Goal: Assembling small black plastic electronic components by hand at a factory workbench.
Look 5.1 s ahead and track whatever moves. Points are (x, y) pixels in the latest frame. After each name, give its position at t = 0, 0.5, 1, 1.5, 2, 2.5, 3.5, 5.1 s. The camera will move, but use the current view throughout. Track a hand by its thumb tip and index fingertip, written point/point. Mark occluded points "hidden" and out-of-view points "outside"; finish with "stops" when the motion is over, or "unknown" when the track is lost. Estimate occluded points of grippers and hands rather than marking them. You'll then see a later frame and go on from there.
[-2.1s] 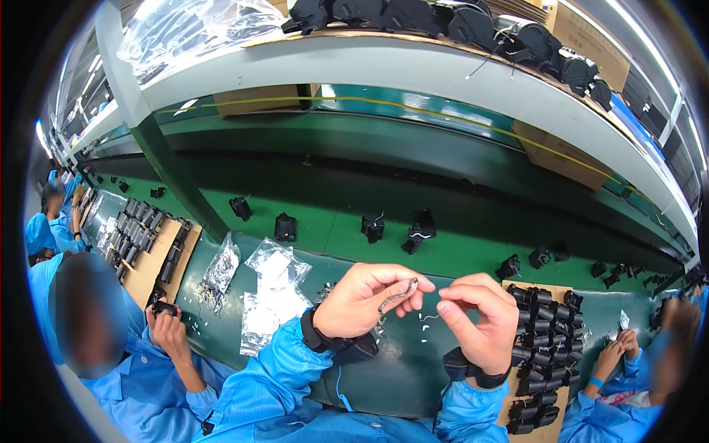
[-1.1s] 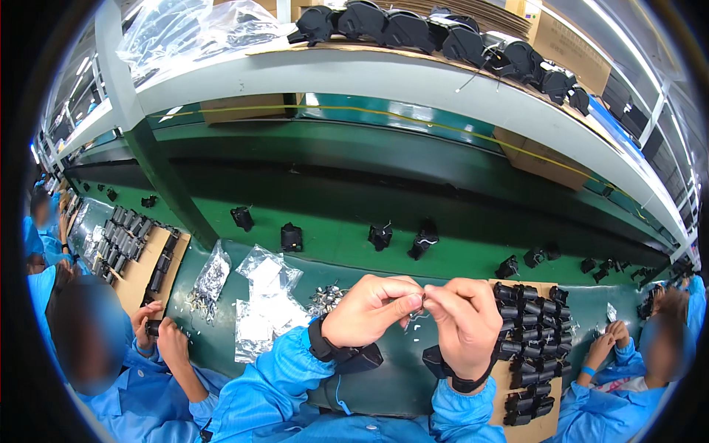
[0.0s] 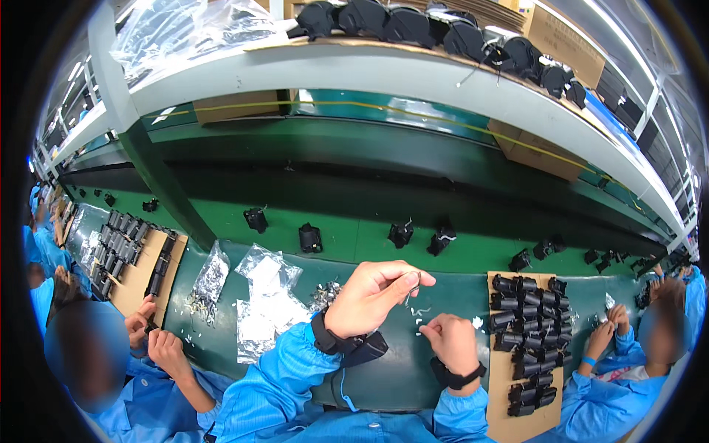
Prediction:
thin flex ribbon cable: (412, 287) (442, 317) hidden hidden hidden (426, 256) (432, 310) (407, 309)
black plastic housing: (502, 322) (502, 322) (506, 319) (501, 306) (423, 287) (436, 287) (409, 283) (414, 275)
left hand: (417, 276)/(429, 285) (445, 313)/(456, 315) (448, 317)/(458, 308) (440, 302)/(447, 280) (433, 297)/(427, 246) (422, 297)/(406, 229) (389, 262)/(416, 256) (403, 262)/(412, 266)
right hand: (427, 327)/(432, 323) (448, 329)/(456, 320) (489, 314)/(506, 303) (492, 321)/(532, 300) (455, 300)/(494, 257) (441, 277)/(469, 254) (447, 305)/(442, 286) (406, 316)/(406, 300)

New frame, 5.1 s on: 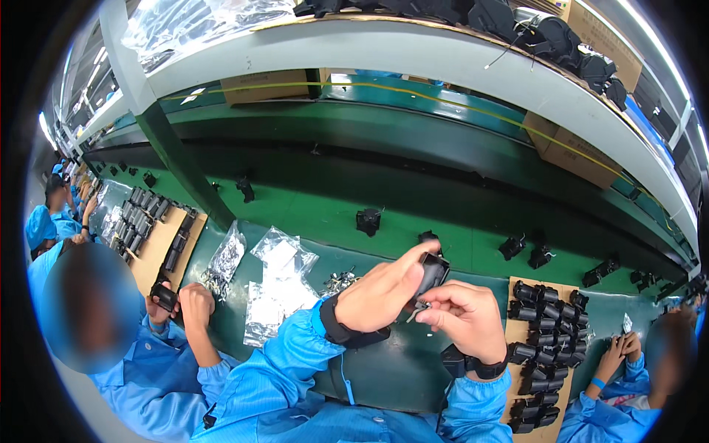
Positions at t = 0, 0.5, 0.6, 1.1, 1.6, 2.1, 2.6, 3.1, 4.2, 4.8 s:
thin flex ribbon cable: (418, 311) (418, 301) (416, 301) (417, 303) (413, 306) (417, 301) (421, 310) (416, 311) (406, 314) (440, 281)
black plastic housing: (429, 277) (433, 284) (432, 284) (431, 286) (425, 299) (425, 302) (422, 309) (420, 310) (410, 318) (442, 283)
left hand: (419, 261)/(430, 265) (431, 312)/(451, 253) (428, 312)/(450, 255) (428, 317)/(452, 263) (423, 326)/(450, 287) (424, 323)/(442, 294) (423, 336)/(438, 303) (425, 325)/(425, 306) (413, 330)/(408, 307) (440, 314)/(429, 277)
right hand: (416, 319)/(418, 301) (443, 310)/(429, 298) (441, 311)/(429, 299) (444, 307)/(434, 305) (437, 319)/(430, 308) (436, 328)/(434, 318) (437, 332)/(436, 322) (434, 338)/(433, 328) (424, 336)/(430, 323) (462, 277)/(464, 265)

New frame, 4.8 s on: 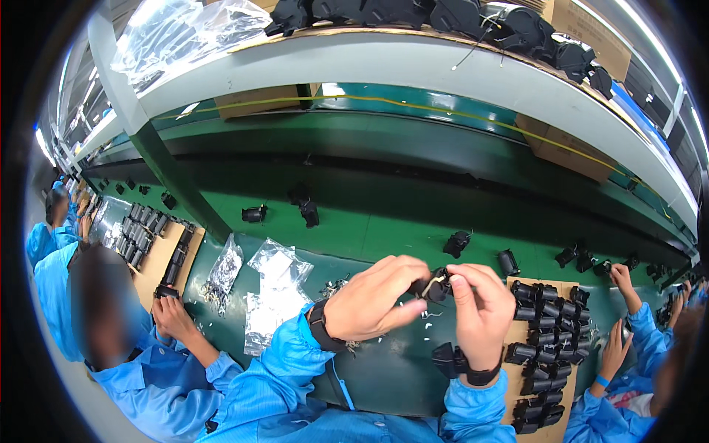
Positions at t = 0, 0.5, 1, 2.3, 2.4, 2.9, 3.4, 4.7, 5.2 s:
black plastic housing: (433, 287) (415, 264) (424, 269) (431, 290) (428, 287) (409, 282) (435, 259) (458, 258) (458, 258)
left hand: (431, 317)/(420, 282) (401, 292)/(425, 278) (406, 294)/(425, 284) (409, 311)/(415, 295) (413, 308)/(420, 292) (410, 288)/(410, 289) (435, 263)/(437, 269) outside/(473, 433) (457, 327)/(456, 311)
right hand: (453, 280)/(454, 269) (437, 298)/(433, 296) (441, 293)/(443, 287) (433, 302)/(445, 271) (430, 302)/(443, 273) (414, 303)/(427, 275) (448, 269)/(455, 248) (389, 289)/(389, 279) (400, 282)/(398, 275)

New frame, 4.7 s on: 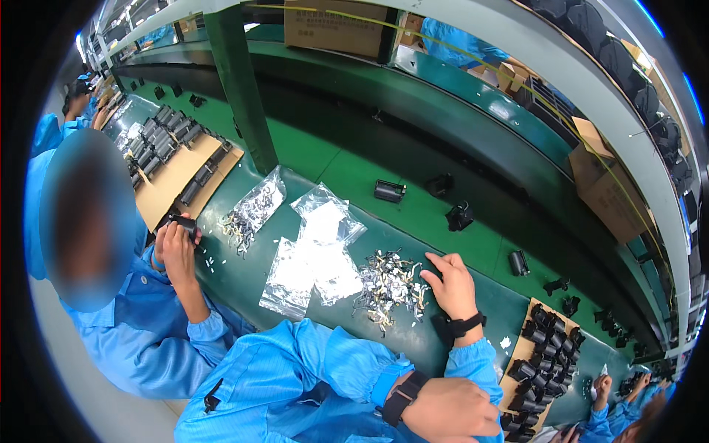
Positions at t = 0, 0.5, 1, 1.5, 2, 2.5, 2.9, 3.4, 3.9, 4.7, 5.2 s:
thin flex ribbon cable: hidden hidden hidden hidden (503, 281) (496, 293) (499, 281) (494, 300) (496, 304) (486, 277) (550, 256)
left hand: outside/(490, 436) (508, 337)/(509, 322) (484, 250)/(488, 229) (489, 267)/(485, 262) (502, 296)/(500, 291) (493, 306)/(496, 295) (494, 312)/(498, 304) (494, 292)/(501, 287) (488, 304)/(493, 300) (485, 278)/(498, 283) (493, 300)/(504, 252)
right hand: (427, 274)/(429, 264) (446, 273)/(447, 265) (452, 276)/(450, 277) (510, 261)/(506, 253) (525, 272)/(521, 264) (529, 285)/(534, 257) (504, 299)/(518, 274) (507, 296)/(526, 292) (496, 302)/(512, 293) (496, 296)/(507, 284) (533, 275)/(547, 265)

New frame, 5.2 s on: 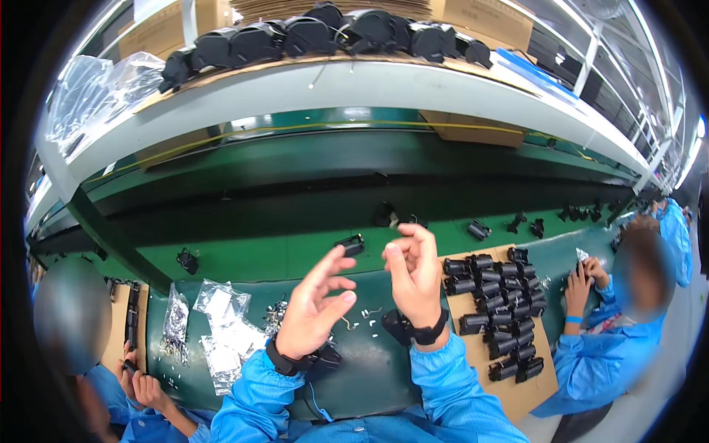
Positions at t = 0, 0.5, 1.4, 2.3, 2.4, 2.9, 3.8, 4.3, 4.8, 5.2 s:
thin flex ribbon cable: (394, 223) (391, 223) (383, 223) (382, 252) (368, 289) (350, 324) (338, 319) (337, 312) (348, 311) (347, 309)
black plastic housing: (459, 286) (454, 287) (342, 287) (281, 256) (286, 266) (325, 289) (330, 280) (323, 275) (331, 276) (333, 276)
left hand: (352, 296)/(343, 250) (336, 303)/(328, 253) (358, 304)/(348, 263) (292, 255)/(318, 242) (279, 261)/(322, 253) (338, 303)/(336, 274) (326, 279)/(334, 279) (320, 266)/(330, 284) (339, 276)/(336, 278) (341, 276)/(338, 280)
right hand: (387, 250)/(400, 232) (452, 295)/(467, 266) (373, 273)/(385, 237) (384, 268)/(386, 258) (377, 295)/(377, 286) (367, 331)/(367, 323) (357, 317)/(357, 310) (352, 312)/(353, 308) (356, 314)/(358, 307) (355, 311)/(358, 302)

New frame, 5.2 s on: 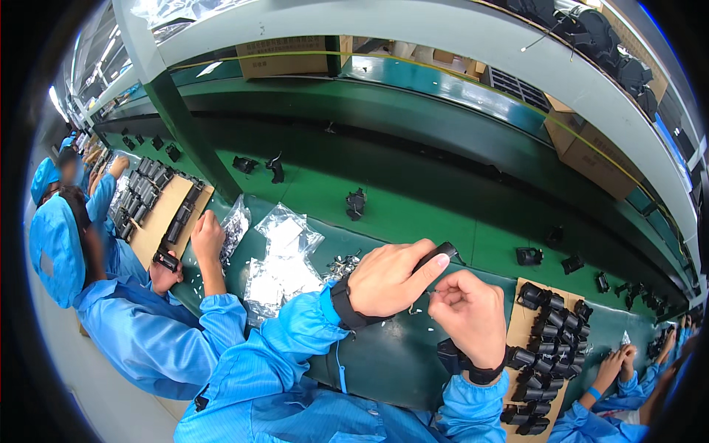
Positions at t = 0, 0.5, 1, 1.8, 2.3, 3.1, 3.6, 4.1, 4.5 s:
thin flex ribbon cable: (428, 295) (418, 294) (415, 301) (433, 290) (423, 283) (418, 286) (460, 266) (451, 272) (447, 276)
black plastic housing: (438, 258) (438, 260) (439, 262) (441, 283) (434, 282) (420, 273) (454, 270) (441, 254) (432, 254)
left hand: (439, 260)/(430, 261) (431, 248)/(440, 228) (431, 246)/(443, 238) (436, 306)/(464, 259) (428, 290)/(454, 255) (425, 298)/(440, 248) (437, 298)/(451, 242) (417, 280)/(443, 278) (413, 274)/(440, 269)
right hand: (434, 300)/(441, 292) (429, 295)/(430, 285) (429, 296)/(429, 281) (442, 317)/(440, 295) (437, 320)/(436, 304) (430, 307)/(429, 300) (470, 273)/(475, 268) (484, 277)/(486, 271) (451, 288)/(451, 271)

